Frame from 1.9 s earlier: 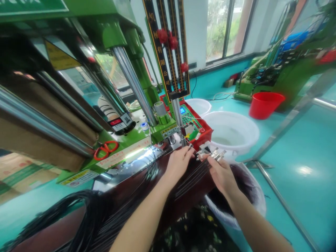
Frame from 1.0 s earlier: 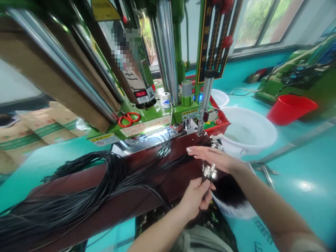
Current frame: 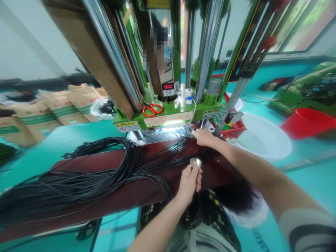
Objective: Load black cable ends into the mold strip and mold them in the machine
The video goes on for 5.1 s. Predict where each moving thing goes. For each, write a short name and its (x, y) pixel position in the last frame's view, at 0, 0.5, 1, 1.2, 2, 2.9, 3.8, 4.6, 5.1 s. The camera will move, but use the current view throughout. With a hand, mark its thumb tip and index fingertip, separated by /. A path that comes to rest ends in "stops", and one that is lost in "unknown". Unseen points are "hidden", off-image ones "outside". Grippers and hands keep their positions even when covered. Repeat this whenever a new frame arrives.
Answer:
bunch of black cables with metal plugs: (194, 181) (199, 185) (211, 194) (210, 193) (208, 190) (206, 190) (203, 190) (200, 191) (201, 194)
metal mold strip: (192, 131) (204, 152) (214, 153) (213, 153) (211, 153) (208, 154) (206, 158) (203, 159) (203, 161)
left hand: (199, 164)/(200, 171) (210, 165)/(206, 171) (221, 167)/(216, 174) (221, 167)/(215, 174) (217, 166)/(212, 171) (210, 159)/(207, 166) (203, 160)/(198, 165) (201, 160)/(196, 166) (196, 159)/(191, 164)
right hand: (199, 139)/(194, 137) (214, 165)/(210, 160) (222, 159)/(214, 156) (221, 162)/(214, 156) (221, 162)/(213, 156) (218, 164)/(212, 157) (216, 165)/(209, 160) (214, 169)/(207, 161) (214, 168)/(207, 162)

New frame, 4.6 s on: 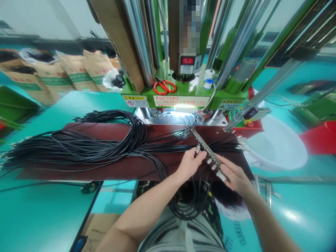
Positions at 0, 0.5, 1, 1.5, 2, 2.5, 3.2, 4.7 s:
bunch of black cables with metal plugs: (200, 182) (200, 185) (201, 185) (199, 182) (208, 183) (211, 191) (215, 186) (215, 186)
metal mold strip: (209, 152) (208, 154) (209, 153) (208, 154) (219, 160) (217, 169) (217, 159) (217, 159)
right hand: (219, 164)/(212, 155) (218, 163)/(211, 156) (220, 163)/(212, 155) (219, 165)/(212, 156) (236, 181)/(226, 164) (234, 178)/(226, 171) (247, 150)/(245, 155) (223, 149)/(223, 151)

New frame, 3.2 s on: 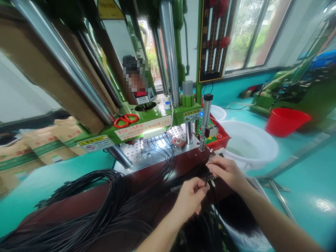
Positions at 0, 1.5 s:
left hand: (206, 186)/(205, 189) (193, 173)/(194, 178)
right hand: (210, 165)/(211, 169) (195, 172)/(196, 173)

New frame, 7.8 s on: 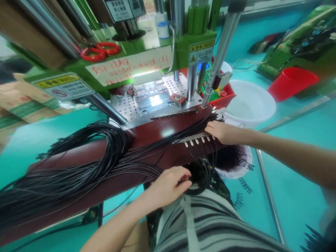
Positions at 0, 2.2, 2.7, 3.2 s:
bunch of black cables with metal plugs: (205, 157) (163, 119) (167, 116) (166, 114)
metal mold strip: (193, 138) (157, 93) (155, 94) (154, 94)
left hand: (191, 182)/(195, 179) (161, 98)/(165, 101) (148, 99)/(148, 98) (144, 101)/(144, 98)

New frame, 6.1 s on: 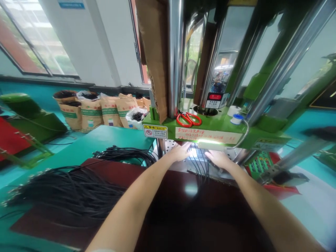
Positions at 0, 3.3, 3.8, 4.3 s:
bunch of black cables with metal plugs: (201, 169) (199, 196) stops
left hand: (192, 153)/(192, 143) (142, 247)/(136, 224) unknown
right hand: (206, 153)/(206, 152) outside outside outside

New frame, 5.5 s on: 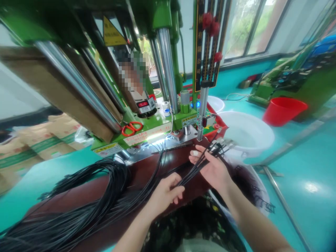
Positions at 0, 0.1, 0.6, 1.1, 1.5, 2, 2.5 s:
second bunch of black cables with metal plugs: (193, 170) (195, 171) (208, 164) (209, 163) (216, 181) (209, 185) (208, 192)
left hand: (183, 187)/(180, 187) (186, 188)/(183, 189) (202, 168)/(203, 171) (204, 162)/(201, 167) (217, 191)/(213, 198) (215, 183)/(215, 191) (209, 173)/(213, 180)
right hand: (205, 152)/(198, 146) (207, 153)/(200, 149) (222, 150)/(211, 147) (228, 144)/(218, 140) (214, 166)/(208, 164) (202, 153)/(191, 150) (192, 168)/(183, 169)

